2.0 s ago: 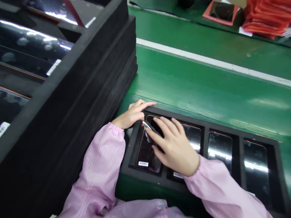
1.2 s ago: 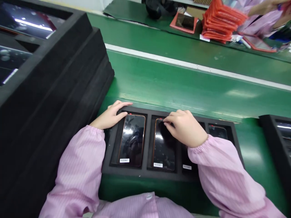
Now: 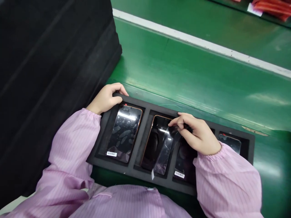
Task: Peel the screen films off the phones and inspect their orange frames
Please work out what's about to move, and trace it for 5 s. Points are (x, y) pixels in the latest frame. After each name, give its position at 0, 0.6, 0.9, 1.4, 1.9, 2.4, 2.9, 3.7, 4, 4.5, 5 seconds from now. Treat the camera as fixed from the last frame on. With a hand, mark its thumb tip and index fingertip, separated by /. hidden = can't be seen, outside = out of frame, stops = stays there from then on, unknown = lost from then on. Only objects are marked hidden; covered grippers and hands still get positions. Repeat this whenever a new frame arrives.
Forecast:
clear screen film: (164, 151) (151, 147) (148, 146) (150, 145) (160, 145) (154, 149) (158, 148) (156, 152) (160, 155) (158, 144) (157, 146)
right hand: (182, 129)/(184, 132) (154, 145)/(148, 141) (148, 151)/(135, 142) (153, 150)/(142, 141) (168, 131)/(157, 129) (161, 141)/(153, 131) (163, 136)/(156, 132) (174, 143)/(164, 147) (184, 142)/(181, 152) (168, 134)/(158, 117) (196, 138)/(193, 127)

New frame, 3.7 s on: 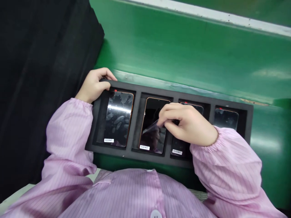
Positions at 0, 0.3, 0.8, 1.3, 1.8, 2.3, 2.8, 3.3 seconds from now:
black foam tray: (170, 127) (170, 126) (171, 127) (165, 129) (165, 130) (163, 129) (164, 130) (161, 132)
clear screen film: (152, 133) (157, 135) (154, 125) (154, 128) stops
clear screen film: (186, 133) (186, 133) (186, 133) (186, 133) (187, 134) (189, 136) (187, 134) (178, 134)
right hand: (168, 119)/(158, 125) (179, 118)/(175, 128) (162, 113)/(149, 96) (193, 115)/(189, 105) (187, 114)/(184, 105) (211, 118)/(213, 120) (207, 121)/(202, 115) (188, 139)/(170, 132)

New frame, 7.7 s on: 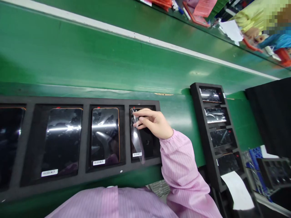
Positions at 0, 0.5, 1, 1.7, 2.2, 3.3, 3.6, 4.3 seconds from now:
orange-framed phone: (7, 148) (7, 148) (13, 139) outside outside outside stops
orange-framed phone: (61, 142) (61, 142) (61, 142) (61, 142) (61, 142) (62, 147) (62, 147) (50, 146)
clear screen film: (7, 148) (7, 148) (17, 138) (9, 145) hidden hidden hidden hidden
clear screen film: (61, 142) (61, 142) (61, 142) (61, 142) (61, 142) (62, 147) (62, 152) hidden
clear screen film: (137, 137) (142, 134) (143, 133) hidden hidden hidden hidden hidden
right hand: (138, 118)/(132, 115) (151, 111)/(150, 112) (141, 122)/(155, 105) (138, 126)/(145, 114) (111, 133)/(117, 132) (95, 147)/(90, 137) stops

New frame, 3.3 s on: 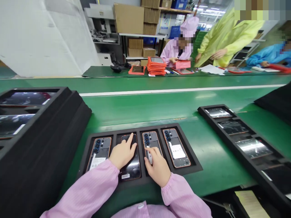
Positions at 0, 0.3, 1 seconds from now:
left hand: (135, 143)/(133, 133) (143, 140)/(135, 134) (121, 139)/(120, 134)

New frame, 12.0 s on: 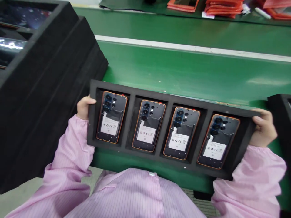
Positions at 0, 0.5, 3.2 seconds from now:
orange-framed phone: (111, 117) (115, 118) (113, 126)
orange-framed phone: (218, 141) (209, 140) (218, 144)
left hand: (97, 94)/(105, 85) (146, 151)/(151, 146) (121, 91)/(121, 90)

